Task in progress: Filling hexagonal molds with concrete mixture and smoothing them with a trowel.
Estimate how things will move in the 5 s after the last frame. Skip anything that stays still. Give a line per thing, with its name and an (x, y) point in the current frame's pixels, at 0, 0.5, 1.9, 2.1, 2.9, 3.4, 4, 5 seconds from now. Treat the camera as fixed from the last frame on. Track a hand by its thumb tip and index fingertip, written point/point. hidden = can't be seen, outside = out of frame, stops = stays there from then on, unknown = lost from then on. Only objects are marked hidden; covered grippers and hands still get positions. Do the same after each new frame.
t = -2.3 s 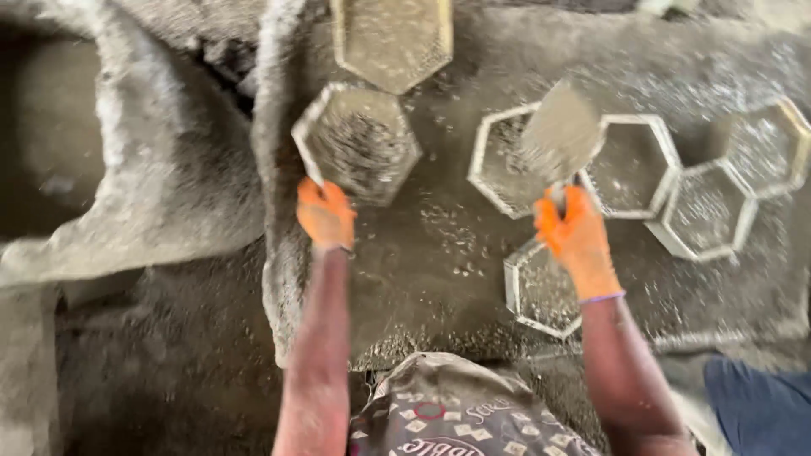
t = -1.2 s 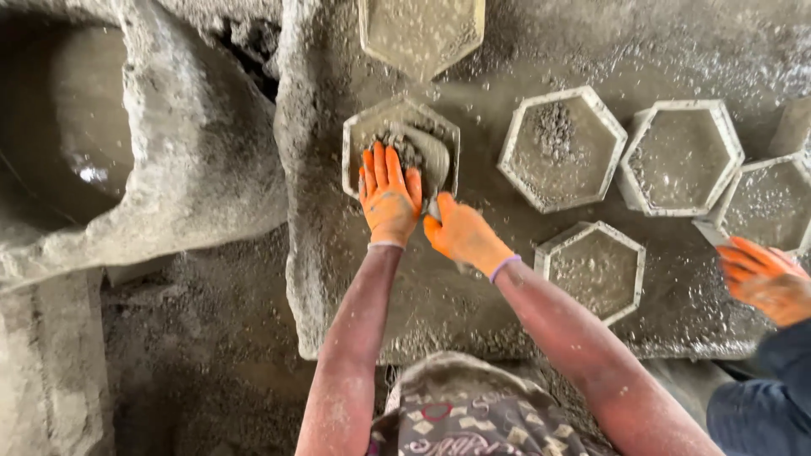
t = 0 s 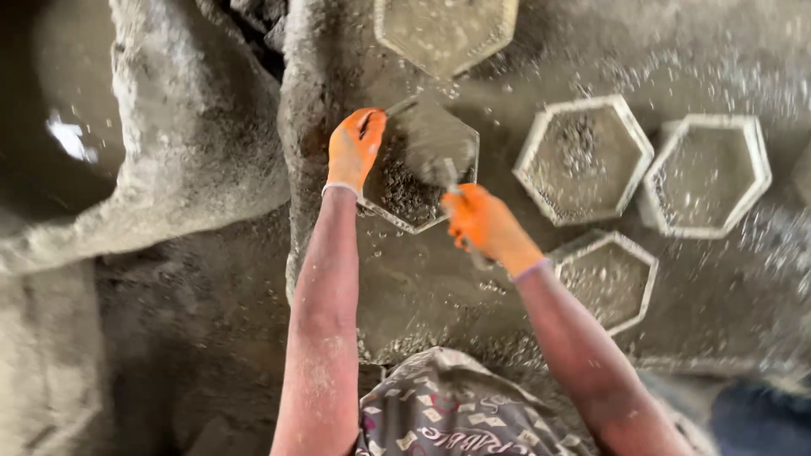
metal trowel: (441, 152) (492, 238) (587, 196) (535, 125) (603, 314) (612, 279) (568, 259) hidden
gray cement-coated hexagonal mold: (418, 165) (450, 187) (588, 289) stops
white hexagonal mold: (583, 161) (583, 161) (546, 132) (552, 120) (598, 151) (682, 194) stops
yellow hexagonal mold: (445, 19) (445, 19) (445, 19) (445, 19) (445, 19) (445, 19) outside (544, 235)
left hand: (384, 120)/(385, 120) (401, 192)/(392, 178) (480, 129)/(471, 128) (463, 132)/(462, 126) (598, 169)/(587, 150) (539, 105)/(544, 110) (412, 47)/(415, 50) (494, 219)/(481, 220)
right hand: (452, 202)/(449, 202) (496, 298)/(508, 287) (566, 243)/(568, 237) (520, 168)/(529, 174) (588, 357)/(578, 345) (588, 323)/(578, 309) (556, 310)/(548, 299) (584, 285)/(585, 281)

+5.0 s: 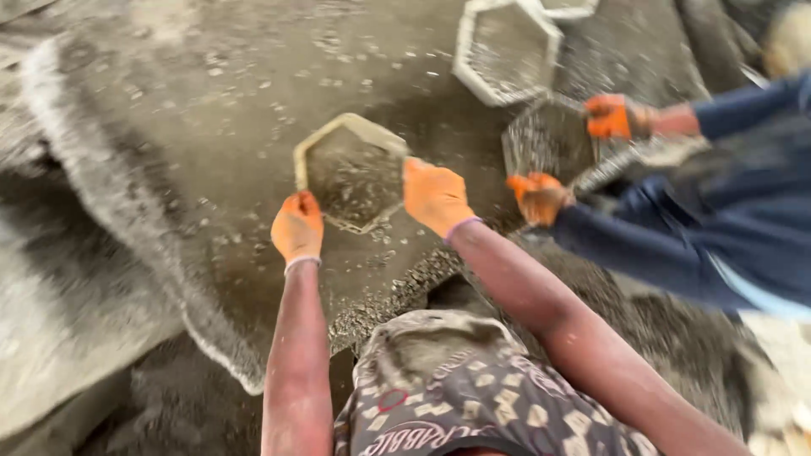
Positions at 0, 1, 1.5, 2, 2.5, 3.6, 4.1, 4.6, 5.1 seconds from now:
metal trowel: hidden (351, 159) (359, 148) (345, 140) (337, 163) (528, 139) (387, 128) (446, 161) (549, 153)
yellow hexagonal mold: (352, 172) (323, 176) (322, 167) (307, 164) (307, 164) (341, 159) (354, 129) (357, 133) (416, 120)
left hand: (303, 195)/(303, 204) (340, 229)/(302, 214) (336, 228)/(300, 214) (320, 246)/(291, 233) (300, 250)/(276, 241) (298, 213)/(279, 203) (304, 154)/(291, 145) (322, 131)/(312, 131) (398, 111)/(392, 115)
right hand: (412, 180)/(414, 176) (386, 198)/(382, 178) (387, 193)/(396, 182) (374, 186)/(384, 169) (363, 195)/(380, 191) (522, 171)/(516, 186) (411, 174)/(418, 167) (469, 191)/(473, 197) (565, 190)/(556, 191)

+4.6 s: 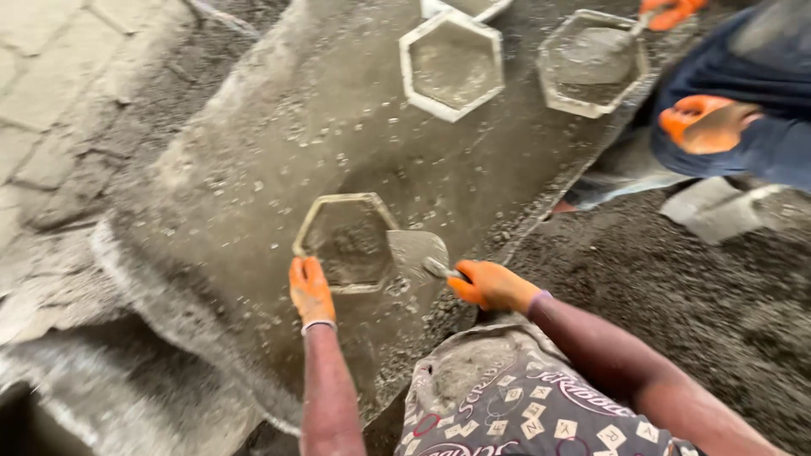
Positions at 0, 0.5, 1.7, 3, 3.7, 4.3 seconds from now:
metal trowel: (421, 258) (530, 208) (394, 151) (310, 412) (336, 430) outside
yellow hexagonal mold: (347, 243) (436, 182) outside stops
left hand: (313, 259)/(307, 258) (368, 223)/(367, 225) (417, 280)/(407, 273) (602, 418)/(602, 408) (582, 407)/(580, 397) (573, 376)/(576, 367)
right hand: (449, 282)/(459, 282) (555, 244)/(551, 242) (435, 179)/(426, 165) (374, 416)/(357, 400) (382, 405)/(361, 396) outside

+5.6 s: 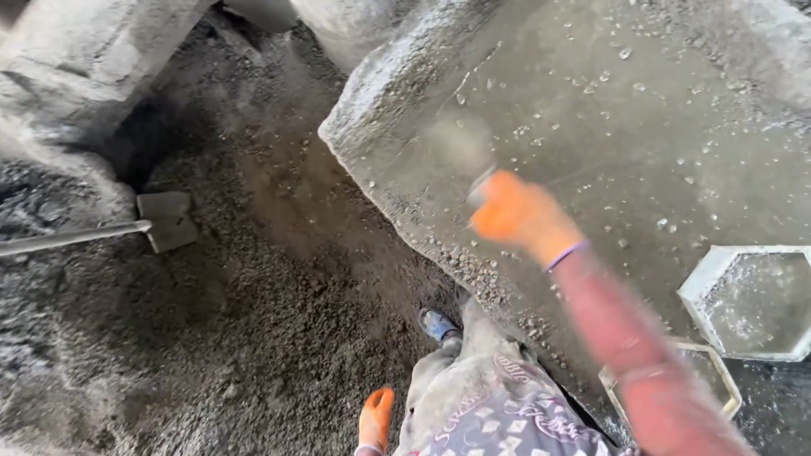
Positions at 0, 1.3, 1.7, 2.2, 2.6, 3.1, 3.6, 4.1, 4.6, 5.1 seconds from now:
metal trowel: (464, 152) (604, 197) (354, 279) (493, 269) (454, 218) (328, 314) (423, 284) (665, 240) (373, 356) (565, 348)
left hand: (387, 390)/(387, 389) (354, 377)/(355, 374) (363, 375)/(362, 371) (365, 374)/(365, 371) (361, 386)/(365, 381) (372, 394)/(376, 392) (392, 399)/(391, 396) (367, 400)/(368, 397) (378, 396)/(378, 393) (385, 399)/(386, 395)
right hand: (482, 212)/(483, 195) (580, 259)/(606, 244) (394, 333)/(404, 306) (485, 328)/(505, 311) (459, 282)/(468, 268) (374, 371)/(373, 343) (463, 339)/(460, 322) (636, 289)/(655, 281) (423, 420)/(424, 386) (542, 403)/(562, 390)

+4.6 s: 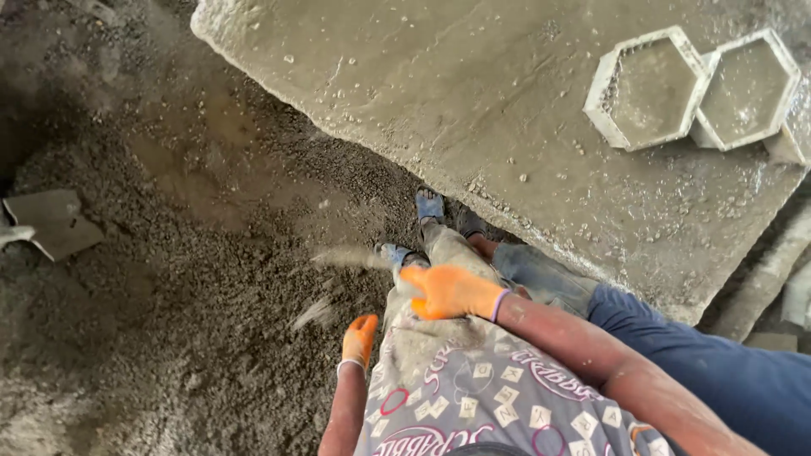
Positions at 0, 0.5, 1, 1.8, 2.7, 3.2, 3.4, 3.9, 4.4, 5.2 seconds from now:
metal trowel: (357, 258) (530, 198) (417, 168) outside (352, 26) (662, 127) (744, 130) (722, 264) (620, 333) (727, 296)
left hand: (373, 312)/(372, 312) (381, 313)/(380, 312) (362, 297)/(361, 294) (312, 249)/(313, 249) (305, 209)/(305, 210) (439, 150)/(433, 138) (491, 159)/(487, 144) (551, 175)/(552, 165) (583, 176)/(583, 170) (589, 181)/(589, 172)
right hand: (422, 297)/(414, 270) (521, 252)/(535, 238) (443, 234)/(450, 202) outside (387, 91)/(397, 81) (627, 163)/(624, 166) (714, 153)/(695, 158) (702, 266)/(687, 272) (596, 329)/(585, 329) (711, 290)/(704, 295)

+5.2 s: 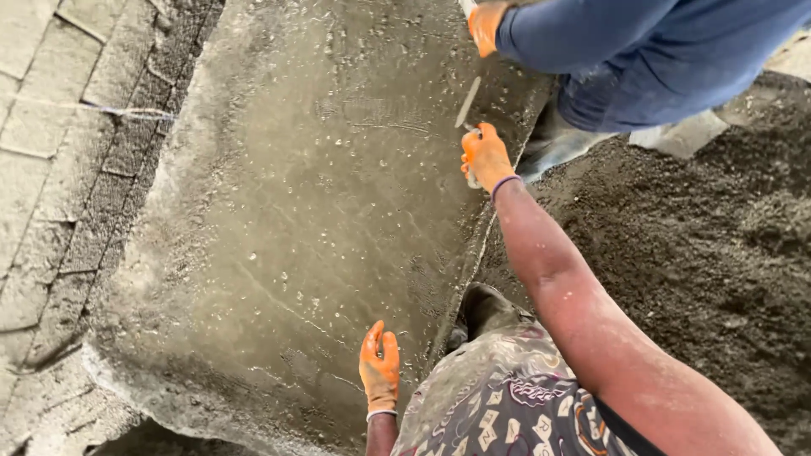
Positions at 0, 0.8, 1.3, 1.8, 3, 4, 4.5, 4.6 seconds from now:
metal trowel: (468, 108) (466, 180) (548, 231) (450, 304) outside (166, 187) (271, 301) (300, 309)
left hand: (387, 334)/(378, 322) (360, 329)/(354, 316) (358, 349)/(351, 335) (417, 368)/(405, 343) outside outside outside outside
right hand: (466, 137)/(473, 125) (469, 220)/(474, 200) (542, 254)/(548, 242) (464, 326)/(461, 296) outside (130, 158)/(126, 148) (326, 326)/(325, 318) (352, 336)/(350, 327)

